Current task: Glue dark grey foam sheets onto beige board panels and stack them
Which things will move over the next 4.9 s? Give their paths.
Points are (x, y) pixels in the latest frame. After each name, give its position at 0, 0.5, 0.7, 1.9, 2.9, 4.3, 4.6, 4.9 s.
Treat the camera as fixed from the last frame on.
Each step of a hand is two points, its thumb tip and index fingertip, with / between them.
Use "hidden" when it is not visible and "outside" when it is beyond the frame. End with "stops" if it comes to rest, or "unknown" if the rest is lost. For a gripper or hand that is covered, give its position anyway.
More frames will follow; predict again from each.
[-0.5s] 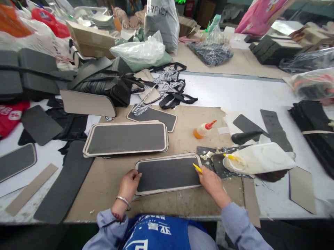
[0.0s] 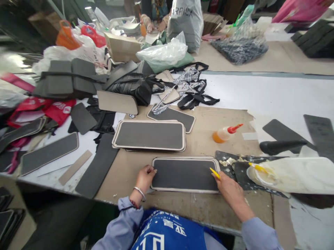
yellow glue spreader: (215, 173) (215, 173) (213, 172) (221, 173) (224, 178) stops
left hand: (156, 170)/(152, 174) (155, 170)/(152, 172) (155, 170)/(151, 170) (156, 170)/(155, 173) (159, 172)/(159, 172) (159, 177)/(159, 172) stops
right hand: (215, 177)/(217, 179) (213, 175)/(217, 178) (213, 175)/(217, 178) (212, 175)/(214, 181) (215, 179)/(216, 183) (215, 183)/(218, 190) stops

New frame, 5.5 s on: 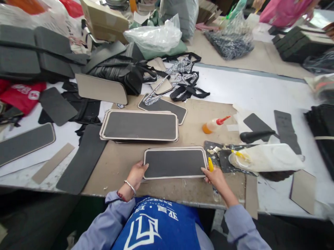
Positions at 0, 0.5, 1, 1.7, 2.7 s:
dark grey foam sheet on beige board panel: (174, 163) (174, 163) (178, 170) (138, 127) (140, 125)
yellow glue spreader: (211, 165) (209, 164) (229, 182) (187, 131) (184, 137)
left hand: (152, 164)/(151, 162) (152, 164)/(151, 162) (145, 169)/(146, 166) (94, 122)/(91, 119) (158, 139)/(147, 131)
right hand: (202, 168)/(204, 173) (201, 168)/(203, 172) (213, 179)/(217, 185) (180, 133)/(184, 138) (174, 135)/(179, 142)

